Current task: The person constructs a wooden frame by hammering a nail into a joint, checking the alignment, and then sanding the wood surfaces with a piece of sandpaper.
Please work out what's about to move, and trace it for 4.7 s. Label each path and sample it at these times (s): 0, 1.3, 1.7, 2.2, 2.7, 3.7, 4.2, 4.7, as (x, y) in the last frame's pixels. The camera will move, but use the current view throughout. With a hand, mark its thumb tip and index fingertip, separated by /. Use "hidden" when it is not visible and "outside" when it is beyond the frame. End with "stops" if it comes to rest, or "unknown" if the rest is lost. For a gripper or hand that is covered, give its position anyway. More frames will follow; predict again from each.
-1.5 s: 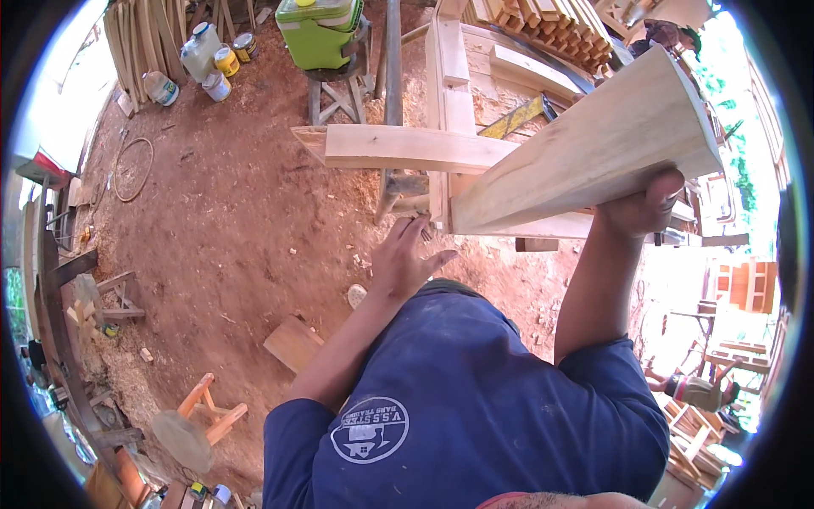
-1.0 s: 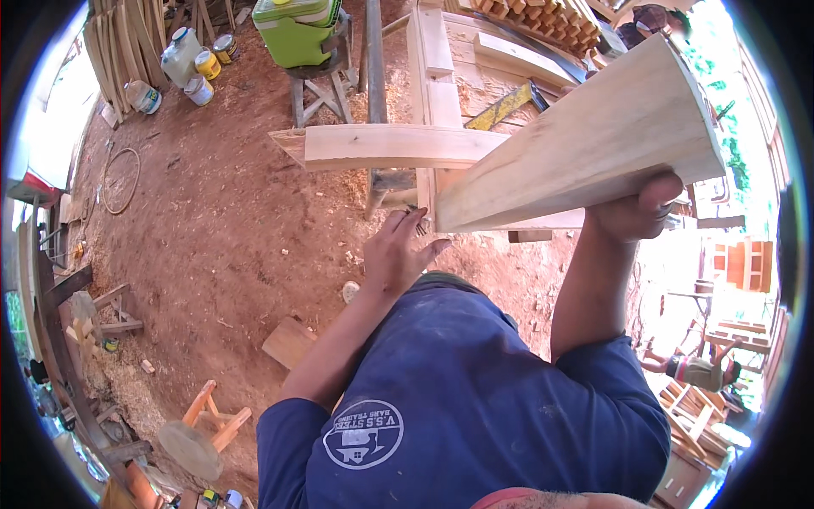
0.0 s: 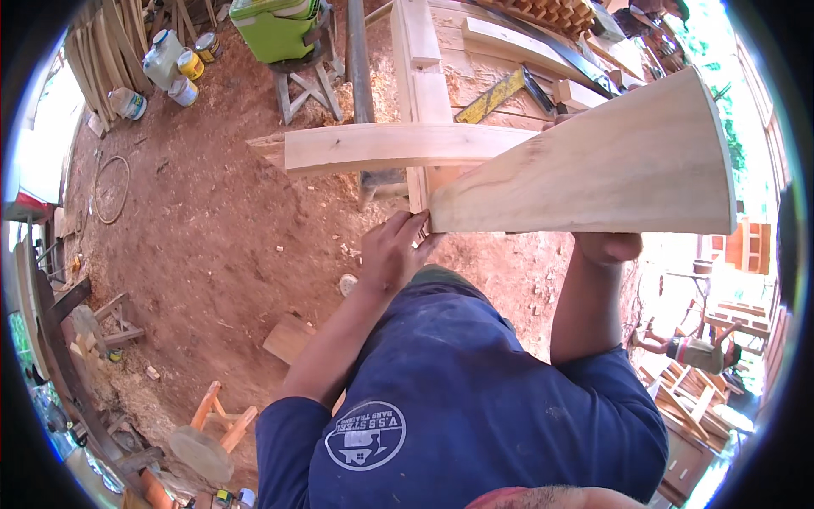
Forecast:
left hand: (438, 236)/(426, 215) (422, 232)/(419, 214) (344, 158)/(350, 151) (344, 112)/(348, 106) (384, 286)/(383, 279) (546, 282)/(550, 276) (532, 289)/(526, 284) (325, 335)/(323, 333)
right hand: (602, 220)/(610, 163) (479, 232)/(488, 185) (490, 231)/(490, 189) (494, 226)/(494, 204) (495, 322)/(494, 317) (546, 293)/(535, 293) (622, 226)/(617, 219) (655, 203)/(655, 195)

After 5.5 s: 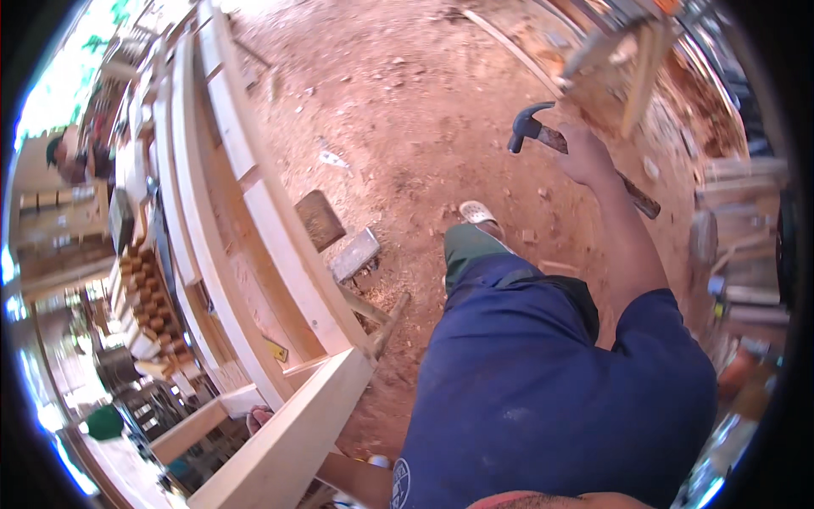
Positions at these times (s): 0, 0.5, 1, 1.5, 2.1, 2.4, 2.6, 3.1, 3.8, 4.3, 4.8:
claw hammer with wooden handle: (562, 145) (611, 244) (619, 310) (554, 349) (476, 365) (462, 373) (450, 381) (424, 371) (423, 367) (436, 369) (446, 365)
left hand: (258, 403)/(256, 397) (245, 403)/(242, 391) (257, 414)/(252, 404) (267, 312)/(264, 296) (353, 339)/(356, 335) (355, 341)/(361, 336) (355, 342)/(361, 337) (355, 345)/(361, 340) stops
right hand: (566, 150)/(564, 141) (612, 252)/(615, 240) (616, 318)/(623, 310) (534, 365)/(536, 356) (470, 386)/(472, 376) (454, 399)/(458, 385) (441, 406)/(447, 390) (423, 401)/(434, 380) (426, 397)/(434, 380) (428, 400)/(436, 377) (437, 393)/(446, 373)

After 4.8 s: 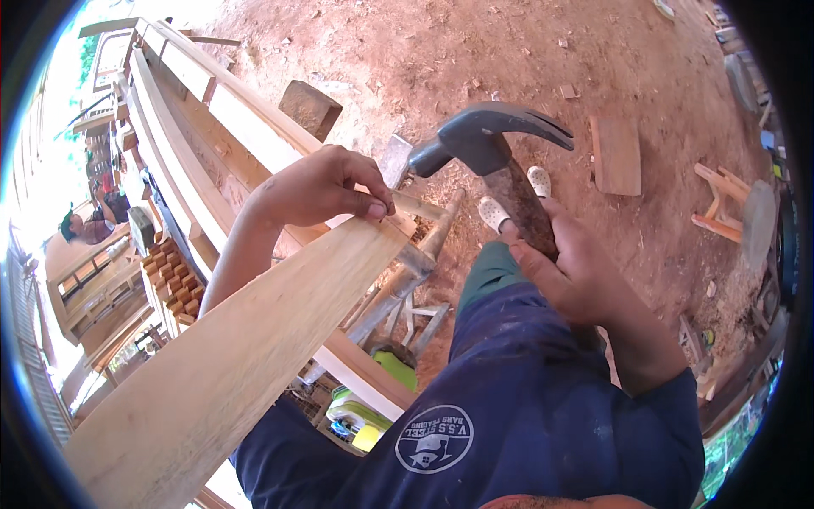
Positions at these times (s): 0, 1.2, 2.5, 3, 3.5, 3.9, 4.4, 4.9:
claw hammer with wooden handle: (515, 197) (511, 203) (477, 226) (480, 226) (495, 231) (465, 234) (488, 231) (569, 236)
left hand: (381, 217)/(387, 206) (381, 219)/(386, 210) (376, 219)/(383, 215) (281, 204)/(280, 186) (396, 267)/(352, 243) (388, 261)/(367, 240) stops
right hand: (517, 250)/(522, 218) (504, 270)/(514, 232) (504, 280)/(511, 245) (503, 278)/(511, 240) (507, 287)/(515, 257) (495, 284)/(503, 255) (499, 288)/(503, 250) (499, 289)/(502, 244)

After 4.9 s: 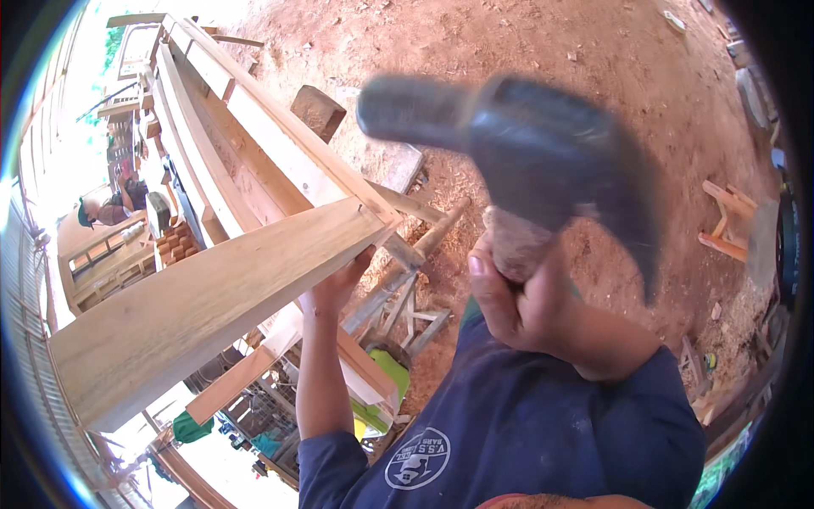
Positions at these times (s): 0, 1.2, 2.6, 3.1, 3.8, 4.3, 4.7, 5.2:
claw hammer with wooden handle: (524, 223) (478, 228) (457, 199) (497, 181) (462, 182) (430, 263) (456, 203) (377, 227)
small metal nail: hidden hidden hidden hidden (437, 290) (458, 255) (431, 251) (399, 247)
left hand: (371, 247)/(353, 227) (372, 247)/(356, 229) (374, 251)/(357, 233) (371, 246)/(351, 226) (440, 282)/(440, 270) (456, 250)/(448, 247) (488, 182)/(482, 192) (443, 215)/(440, 205)
right hand: (454, 268)/(459, 228) (449, 253)/(457, 231) (468, 235)/(476, 209) (515, 199)/(520, 176) (497, 177)/(480, 157) (456, 245)/(432, 246) (459, 164)/(442, 186) (400, 187)/(369, 207)

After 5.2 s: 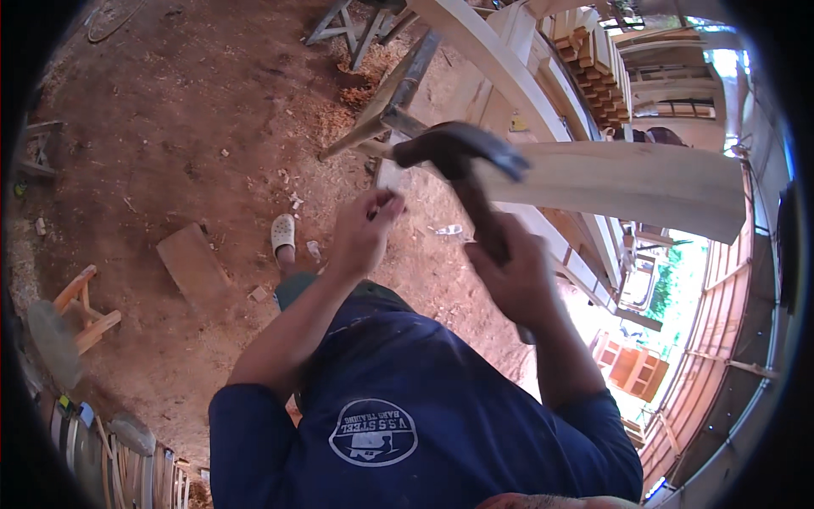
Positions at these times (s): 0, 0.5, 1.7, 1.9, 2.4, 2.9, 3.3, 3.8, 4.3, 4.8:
claw hammer with wooden handle: (478, 210) (602, 218) (520, 153) (505, 149) (500, 157) (525, 154) (509, 165) (522, 171) (598, 127) (684, 168)
small metal nail: (432, 160) (454, 155) (470, 155) (470, 157) (472, 164) (475, 165) (475, 163) (473, 161) (457, 154) (457, 154)
left hand: (404, 204)/(404, 207) (466, 156)/(467, 156) (472, 161)/(476, 159) (472, 161)/(475, 157) (472, 163)/(474, 158) (473, 181)/(468, 154) (483, 196)/(475, 160) (482, 197)/(476, 163) (479, 197)/(447, 160) (482, 199)/(452, 162)
right hand: (470, 250)/(486, 224) (568, 264)/(606, 207) (532, 211)/(517, 136) (523, 204)/(502, 124) (533, 213)/(503, 139) (533, 218)/(524, 137) (535, 224)/(521, 149) (535, 230)/(535, 159) (565, 216)/(599, 151) (543, 206)/(573, 136)

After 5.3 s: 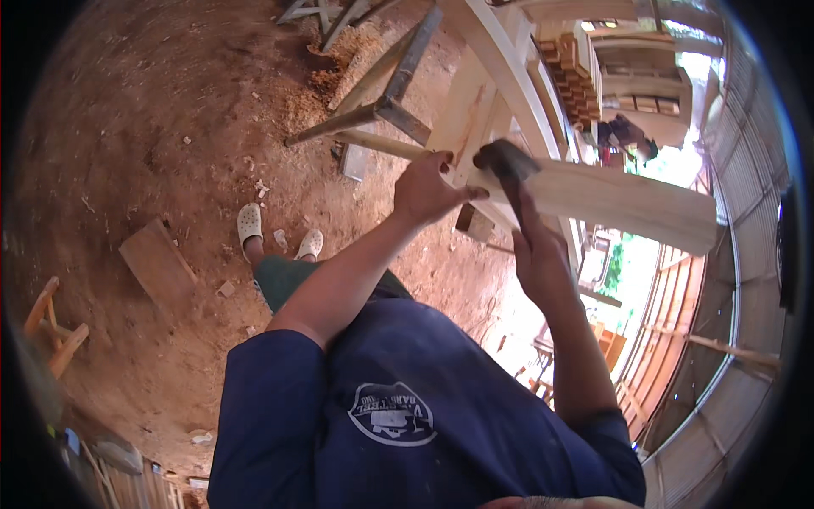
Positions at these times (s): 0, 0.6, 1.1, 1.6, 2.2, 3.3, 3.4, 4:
claw hammer with wooden handle: (516, 193) (611, 200) (516, 199) (516, 191) (494, 189) (571, 209) (577, 211) (593, 189)
small metal nail: hidden hidden hidden hidden (413, 219) (467, 143) (470, 143) (476, 145)
left hand: (483, 197)/(448, 158) (481, 200)/(447, 164) (483, 196)/(449, 163) (483, 198)/(448, 161) (425, 156)/(430, 158) (476, 156)/(478, 152) stops
right hand: (526, 233)/(538, 181) (549, 232)/(592, 185) (520, 235)/(529, 190) (515, 230)/(529, 177) (470, 229)/(471, 202) (544, 251)/(547, 221) (552, 256)/(554, 226) (570, 249)/(597, 189)

